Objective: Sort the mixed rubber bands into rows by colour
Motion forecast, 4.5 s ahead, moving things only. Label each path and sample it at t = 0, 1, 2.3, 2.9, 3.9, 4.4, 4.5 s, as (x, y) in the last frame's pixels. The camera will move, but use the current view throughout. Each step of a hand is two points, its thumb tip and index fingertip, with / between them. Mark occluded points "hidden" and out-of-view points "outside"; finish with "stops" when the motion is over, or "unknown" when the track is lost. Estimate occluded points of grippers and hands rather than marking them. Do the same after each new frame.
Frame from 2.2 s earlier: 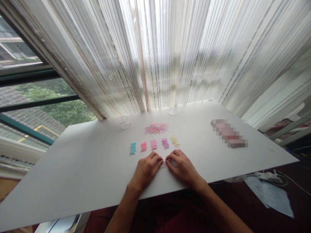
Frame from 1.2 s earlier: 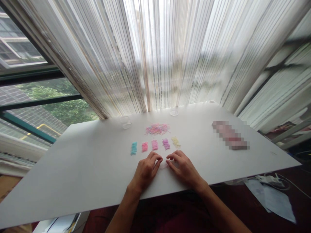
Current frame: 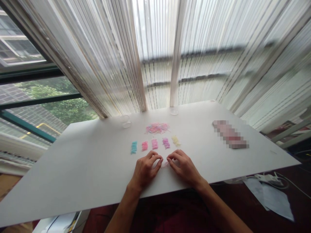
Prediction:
turquoise rubber band: hidden hidden (164, 159) (134, 156) stops
left hand: (161, 160)/(162, 160) (161, 160)/(162, 158) (161, 160)/(162, 160) (131, 156)/(132, 156) (132, 157)/(135, 155) (132, 157)/(133, 156) (132, 157)/(133, 156)

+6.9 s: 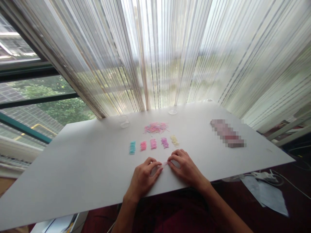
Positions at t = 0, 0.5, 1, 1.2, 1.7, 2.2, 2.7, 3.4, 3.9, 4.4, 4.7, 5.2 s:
pink rubber band: hidden hidden hidden hidden (164, 163) (165, 163) (164, 162) (139, 152) (152, 146) (153, 149) stops
left hand: (161, 168)/(162, 165) (164, 164)/(165, 161) (160, 163)/(161, 162) (158, 161)/(160, 160) (161, 164)/(162, 163) (161, 164)/(162, 162) (160, 165)/(162, 163) (136, 154)/(136, 153) (148, 147)/(149, 148) (151, 148)/(152, 149) (150, 151)/(152, 151) (149, 150)/(150, 151)

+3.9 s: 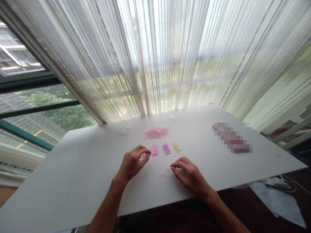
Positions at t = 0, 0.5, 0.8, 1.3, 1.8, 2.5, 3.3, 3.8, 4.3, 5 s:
pink rubber band: hidden hidden hidden hidden hidden hidden hidden hidden (164, 174) (145, 163)
left hand: (148, 154)/(150, 154) (151, 155)/(153, 155) (150, 157)/(152, 158) (150, 157)/(151, 157) (160, 173)/(163, 169) (159, 174)/(160, 175) (161, 175)/(164, 172) (161, 175)/(163, 175) (161, 176)/(163, 176) (144, 163)/(144, 162)
right hand: (173, 168)/(170, 169) (173, 168)/(170, 170) (173, 168)/(170, 169) (173, 168)/(171, 169) (174, 168)/(170, 167) (170, 171)/(167, 170) (170, 174)/(167, 174) (170, 174)/(167, 174) (170, 174)/(167, 174) (170, 171)/(169, 174)

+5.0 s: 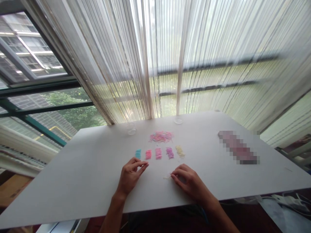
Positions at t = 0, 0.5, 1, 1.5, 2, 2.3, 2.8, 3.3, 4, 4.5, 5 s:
pink rubber band: (149, 164) (160, 158) (158, 160) (158, 160) (159, 158) (159, 158) hidden hidden hidden hidden hidden
pink rubber band: hidden hidden hidden hidden hidden hidden (171, 174) (170, 173) (169, 172) (159, 159) (159, 160)
left hand: (148, 165)/(148, 164) (157, 159)/(158, 159) (156, 161)/(157, 159) (156, 163)/(157, 162) (157, 162)/(159, 159) (159, 169)/(161, 166) (168, 176)/(168, 175) (167, 174)/(168, 175) (166, 174)/(169, 174) (156, 161)/(157, 161) (155, 161)/(156, 160)
right hand: (173, 175)/(171, 178) (173, 175)/(171, 178) (173, 175)/(171, 178) (173, 176)/(171, 178) (173, 175)/(171, 178) (179, 172)/(173, 170) (175, 175)/(172, 173) (174, 174)/(172, 173) (173, 173)/(171, 174) (175, 171)/(171, 171) (176, 171)/(173, 172)

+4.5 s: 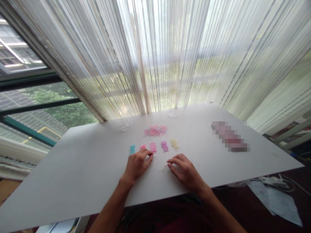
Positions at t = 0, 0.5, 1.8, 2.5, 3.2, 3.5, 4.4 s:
pink rubber band: hidden hidden (167, 165) (167, 164) (153, 151) stops
left hand: (151, 155)/(152, 155) (150, 155)/(151, 154) (158, 163)/(161, 162) (164, 166)/(165, 164) (150, 151)/(150, 151) (150, 151)/(150, 152) (160, 172)/(160, 170)

